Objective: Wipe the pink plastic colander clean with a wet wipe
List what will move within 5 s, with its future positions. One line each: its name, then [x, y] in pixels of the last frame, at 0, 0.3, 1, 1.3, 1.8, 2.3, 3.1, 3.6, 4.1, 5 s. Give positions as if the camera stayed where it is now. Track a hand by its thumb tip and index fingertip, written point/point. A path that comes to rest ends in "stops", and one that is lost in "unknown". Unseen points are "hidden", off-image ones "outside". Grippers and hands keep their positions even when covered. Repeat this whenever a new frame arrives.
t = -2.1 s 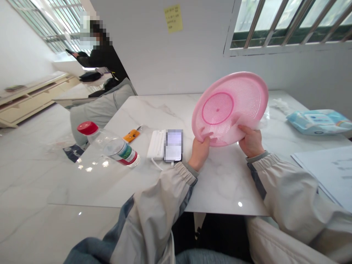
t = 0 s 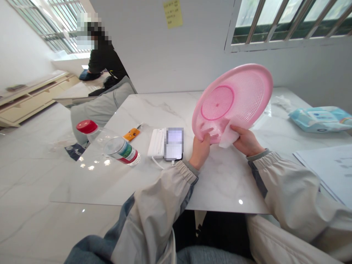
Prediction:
pink plastic colander: [232, 105] [235, 104] [238, 103] [240, 102] [244, 98] [238, 104] [245, 100] [237, 109] [239, 107] [245, 103]
white wet wipe: [229, 134] [229, 135] [235, 131] [234, 131] [231, 133] [234, 132] [233, 133] [237, 131] [236, 132] [232, 134]
left hand: [210, 131]/[212, 126] [215, 131]/[214, 127] [209, 128]/[211, 124] [210, 128]/[212, 124] [217, 129]/[216, 125] [207, 127]/[205, 121] [214, 129]/[214, 124] [203, 125]/[203, 121] [206, 126]/[207, 123] [227, 137]/[223, 132]
right hand: [230, 125]/[232, 121] [228, 125]/[230, 122] [237, 122]/[240, 117] [236, 122]/[236, 117] [230, 124]/[230, 120] [234, 125]/[238, 118] [230, 126]/[233, 118] [235, 125]/[239, 120] [234, 126]/[240, 120] [229, 127]/[229, 120]

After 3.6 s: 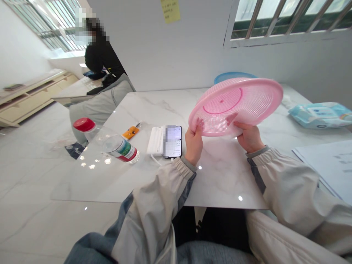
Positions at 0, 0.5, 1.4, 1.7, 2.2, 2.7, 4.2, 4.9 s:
pink plastic colander: [235, 106] [237, 103] [244, 99] [244, 98] [248, 98] [250, 97] [236, 103] [235, 99]
left hand: [201, 122]/[201, 118] [205, 123]/[205, 120] [225, 134]/[221, 129] [226, 135]/[223, 131] [228, 137]/[226, 125] [225, 137]/[222, 122] [201, 124]/[203, 121] [206, 125]/[207, 122]
right hand: [233, 122]/[237, 117] [233, 123]/[238, 117] [227, 124]/[227, 117] [227, 124]/[226, 118] [227, 124]/[225, 117] [226, 125]/[223, 118] [233, 120]/[238, 113] [225, 125]/[228, 119]

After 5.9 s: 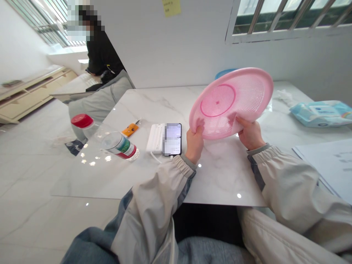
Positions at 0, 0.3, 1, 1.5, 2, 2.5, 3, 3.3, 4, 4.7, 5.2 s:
pink plastic colander: [230, 103] [231, 103] [232, 95] [235, 90] [229, 88] [229, 89] [232, 89] [239, 92] [240, 98] [243, 93] [248, 93]
white wet wipe: [238, 123] [237, 124] [229, 129] [226, 135] [224, 140] [224, 139] [226, 135] [227, 133] [227, 132] [225, 137] [226, 136]
left hand: [202, 124]/[202, 118] [203, 124]/[204, 121] [206, 122]/[206, 119] [209, 124]/[207, 118] [213, 126]/[212, 120] [210, 126]/[210, 120] [210, 127]/[211, 124] [208, 125]/[210, 121] [206, 122]/[207, 119] [210, 125]/[211, 120] [217, 127]/[215, 122]
right hand: [235, 117]/[239, 113] [233, 118]/[239, 115] [224, 123]/[225, 115] [220, 128]/[214, 124] [217, 133]/[210, 133] [217, 131]/[211, 130] [219, 128]/[215, 129] [220, 125]/[217, 126] [221, 124]/[220, 123] [219, 130]/[216, 130] [219, 127]/[216, 128]

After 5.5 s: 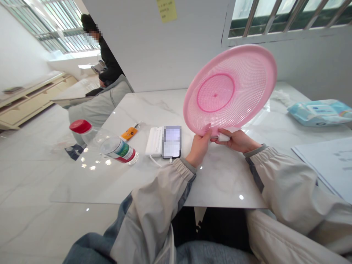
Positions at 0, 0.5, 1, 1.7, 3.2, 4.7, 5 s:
pink plastic colander: [229, 90] [224, 99] [228, 92] [225, 91] [226, 92] [239, 96] [238, 89]
white wet wipe: [223, 137] [225, 134] [224, 135] [225, 134] [227, 131] [231, 132] [226, 144]
left hand: [212, 127]/[212, 126] [197, 125]/[199, 125] [206, 127]/[206, 127] [207, 128]/[207, 129] [210, 129]/[208, 129] [211, 133]/[209, 130] [214, 129]/[213, 134]
right hand: [217, 129]/[215, 130] [219, 126]/[218, 127] [218, 127]/[216, 125] [219, 126]/[220, 126] [224, 120]/[225, 123] [237, 112]/[229, 115] [241, 110]/[229, 115]

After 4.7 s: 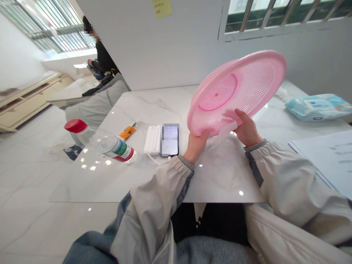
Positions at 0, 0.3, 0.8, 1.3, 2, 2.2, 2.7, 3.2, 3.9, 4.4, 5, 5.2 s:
pink plastic colander: [235, 92] [235, 85] [259, 69] [260, 69] [243, 76] [230, 85] [221, 88] [219, 87] [217, 89] [218, 89] [222, 92] [218, 91]
white wet wipe: [228, 128] [224, 141] [221, 130] [221, 130] [210, 128] [213, 126] [211, 128] [213, 130] [207, 126] [206, 125] [214, 131] [212, 128]
left hand: [208, 130]/[207, 127] [211, 126]/[211, 131] [211, 126]/[203, 116] [216, 126]/[219, 130] [203, 125]/[206, 124] [204, 123]/[209, 122] [214, 130]/[210, 120] [215, 137]/[212, 124] [209, 128]/[204, 117] [204, 126]/[199, 115] [212, 126]/[215, 133] [212, 126]/[215, 131]
right hand: [234, 109]/[226, 112] [238, 106]/[227, 112] [237, 108]/[226, 110] [240, 107]/[229, 109] [235, 109]/[231, 107] [230, 111]/[228, 109] [223, 117]/[219, 113] [223, 119]/[218, 114] [222, 120]/[217, 117] [225, 114]/[221, 113] [232, 110]/[227, 110] [228, 112]/[224, 110]

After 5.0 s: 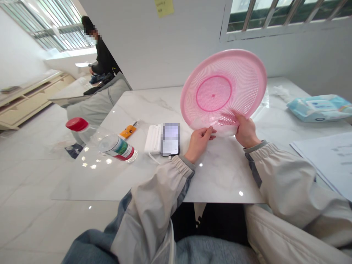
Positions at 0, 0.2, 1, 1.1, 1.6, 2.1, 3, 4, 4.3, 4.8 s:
pink plastic colander: [223, 92] [219, 91] [238, 98] [239, 98] [231, 95] [225, 87] [235, 97] [222, 85] [223, 85] [231, 84]
white wet wipe: [215, 131] [213, 128] [204, 126] [205, 126] [213, 128] [211, 128] [207, 129] [203, 126] stops
left hand: [213, 125]/[216, 133] [213, 126]/[216, 131] [210, 129]/[212, 134] [208, 128]/[211, 132] [212, 127]/[214, 126] [211, 126]/[214, 126] [208, 128]/[212, 127] [198, 125]/[203, 119] [199, 124]/[202, 117] [201, 125]/[205, 119]
right hand: [233, 110]/[228, 110] [229, 111]/[225, 110] [247, 104]/[244, 106] [247, 103]/[241, 107] [231, 110]/[220, 111] [222, 115]/[211, 117] [234, 109]/[230, 108] [219, 121]/[211, 121] [219, 120]/[210, 119] [221, 119]/[211, 119]

